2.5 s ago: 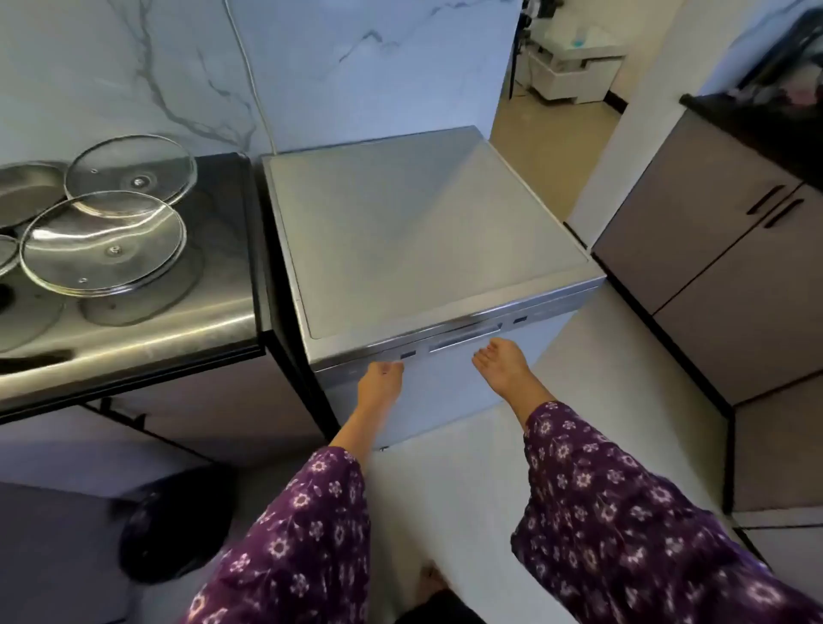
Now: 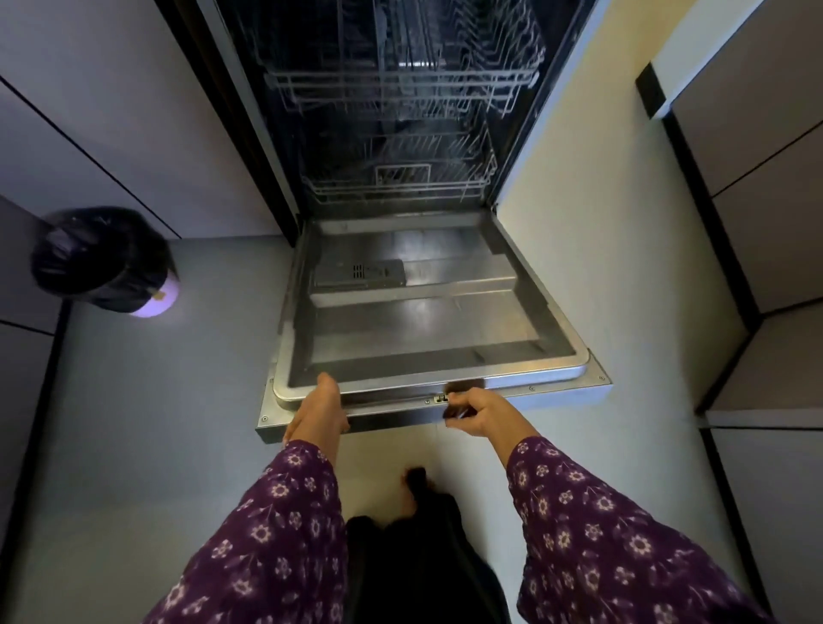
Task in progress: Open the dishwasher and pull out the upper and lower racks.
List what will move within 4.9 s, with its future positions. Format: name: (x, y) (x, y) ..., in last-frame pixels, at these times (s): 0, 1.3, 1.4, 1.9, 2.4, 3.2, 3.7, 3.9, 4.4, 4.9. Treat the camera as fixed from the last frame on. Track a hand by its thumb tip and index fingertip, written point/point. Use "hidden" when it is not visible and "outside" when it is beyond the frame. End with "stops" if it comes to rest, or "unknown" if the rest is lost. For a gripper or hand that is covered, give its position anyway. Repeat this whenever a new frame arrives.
dishwasher door: (431, 315) (414, 332) (414, 331) (415, 343) stops
lower dishwasher rack: (401, 165) (401, 165) (401, 165) (401, 165) (401, 165) (398, 163) (405, 207) (406, 232) (412, 282) (415, 285)
left hand: (319, 371)/(323, 399) (352, 432)/(351, 439) (353, 433)/(351, 439) (369, 383)/(369, 392) (367, 237)/(374, 239) (364, 197)/(365, 203) (369, 266)/(369, 269) (373, 303)/(372, 304) (381, 374)/(385, 370) (376, 373)/(384, 367)
right hand: (447, 405)/(446, 401) (429, 441)/(434, 445) (430, 438)/(436, 443) (415, 403)/(419, 407) (399, 229)/(399, 219) (407, 187)/(407, 180) (416, 253)/(416, 246) (423, 291)/(423, 285) (433, 357)/(432, 353) (431, 368)/(428, 370)

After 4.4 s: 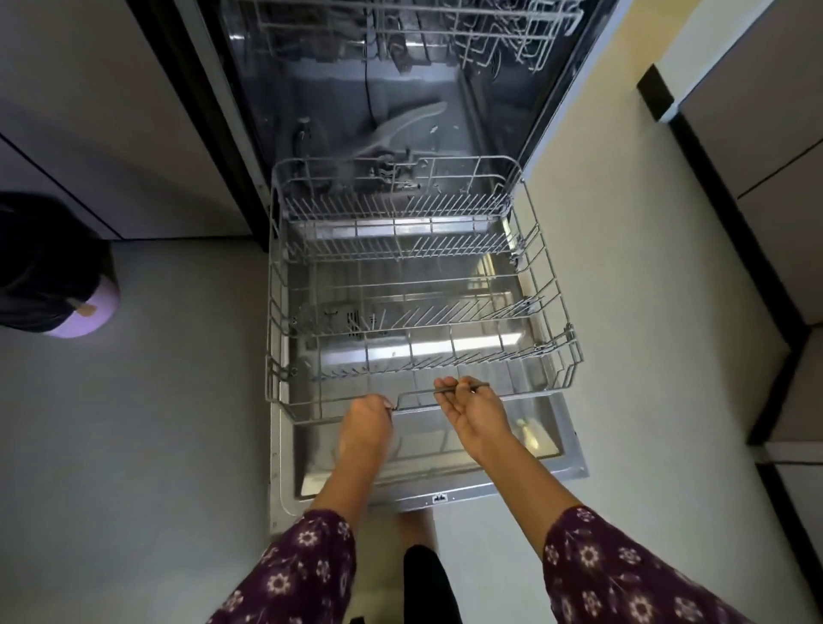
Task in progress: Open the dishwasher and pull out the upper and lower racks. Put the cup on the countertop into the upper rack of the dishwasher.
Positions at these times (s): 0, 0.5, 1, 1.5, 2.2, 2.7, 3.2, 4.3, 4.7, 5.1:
lower dishwasher rack: (414, 289) (419, 292) (417, 314) (417, 314) (417, 314) (417, 314) (417, 314) (417, 314) (417, 314) hidden
upper dishwasher rack: (418, 23) (418, 23) (418, 23) outside (421, 37) (440, 127) (448, 175) outside stops
left hand: (381, 410)/(385, 404) (375, 409)/(385, 401) (369, 172)/(357, 129) (343, 8)/outside (324, 192)/(352, 161) (346, 272)/(381, 230) (347, 368)/(388, 314) unknown
right hand: (454, 385)/(454, 380) (453, 401)/(448, 404) (457, 145)/(444, 129) (444, 11)/outside (489, 155)/(468, 148) (510, 273)/(494, 282) (538, 346)/(517, 352) unknown

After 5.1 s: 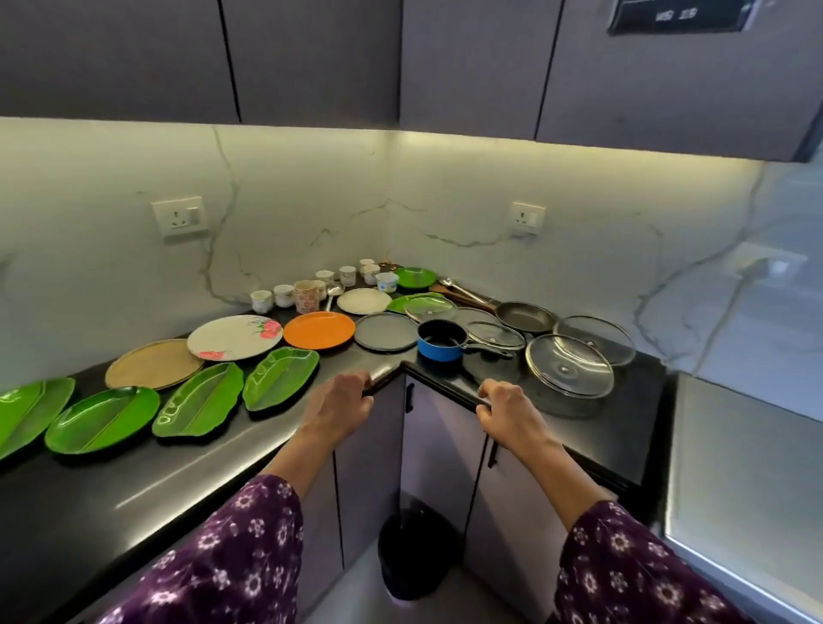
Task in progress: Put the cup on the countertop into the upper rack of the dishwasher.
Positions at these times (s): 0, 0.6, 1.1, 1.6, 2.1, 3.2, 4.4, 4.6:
small white cup: (261, 301) (261, 301) (261, 301) (262, 297) (264, 296) (574, 401) (667, 618) (661, 614)
left hand: (371, 391)/(369, 378) (316, 325)/(313, 320) (270, 294)/(261, 288) (271, 299)/(254, 291) (273, 295)/(254, 289) (574, 396)/(578, 384) (730, 553)/(737, 536) (730, 551)/(737, 534)
right hand: (481, 403)/(482, 394) (386, 317)/(387, 311) (320, 289)/(321, 288) (299, 301)/(299, 298) (319, 300)/(320, 298) (595, 399)/(570, 401) (667, 623)/(679, 600) (667, 610)/(676, 596)

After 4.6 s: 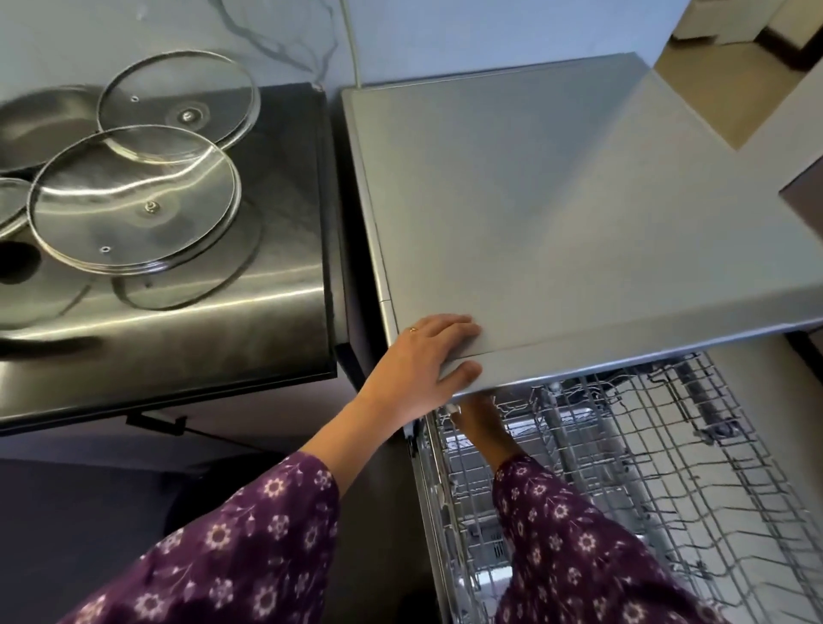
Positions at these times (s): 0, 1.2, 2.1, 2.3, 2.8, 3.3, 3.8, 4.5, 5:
small white cup: outside outside outside outside outside outside outside (285, 270) (549, 462)
left hand: (478, 361)/(477, 321) outside outside outside outside outside outside (295, 189)/(320, 232) (532, 365)/(535, 334)
right hand: (452, 407)/(454, 382) outside outside outside outside outside outside (285, 334)/(347, 234) (517, 487)/(556, 426)

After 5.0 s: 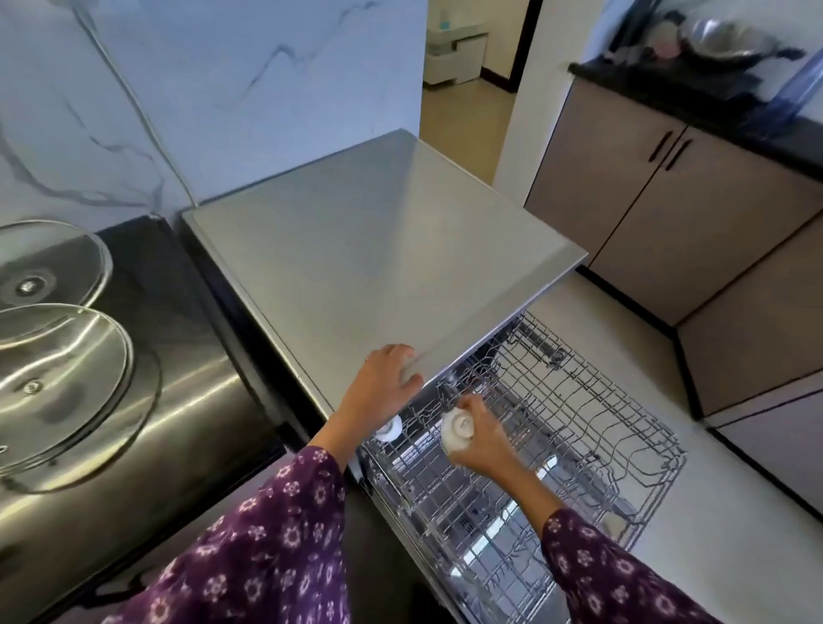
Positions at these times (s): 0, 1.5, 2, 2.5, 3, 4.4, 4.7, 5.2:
small white cup: (458, 431) (406, 454) stops
red patterned mug: hidden hidden hidden hidden hidden (315, 402) (462, 409) (467, 458)
left hand: (422, 375)/(416, 353) (274, 392)/(270, 366) outside unknown
right hand: (449, 460)/(455, 407) (298, 521)/(302, 510) outside unknown

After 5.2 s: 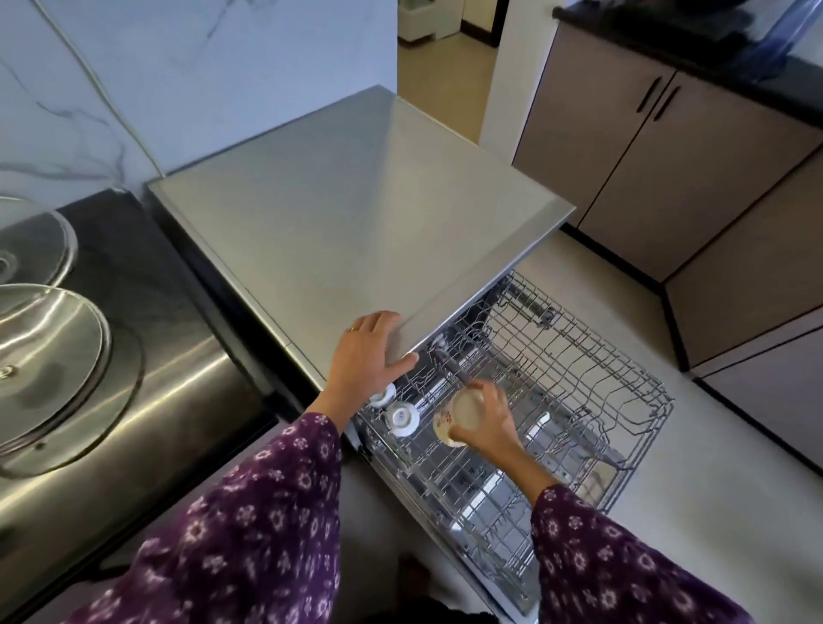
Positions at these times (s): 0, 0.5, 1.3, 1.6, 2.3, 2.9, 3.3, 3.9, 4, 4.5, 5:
red patterned mug: (460, 417) (431, 444) (413, 452) stops
small white cup: hidden hidden hidden hidden hidden hidden hidden hidden hidden outside (291, 354)
left hand: (421, 354)/(400, 321) (406, 350)/(395, 325) (381, 346)/(369, 322) (195, 382)/(179, 355) unknown
right hand: (449, 429)/(469, 382) (433, 473)/(419, 421) (400, 446)/(392, 421) (228, 475)/(212, 459) outside outside outside outside outside outside (298, 339)/(284, 356)

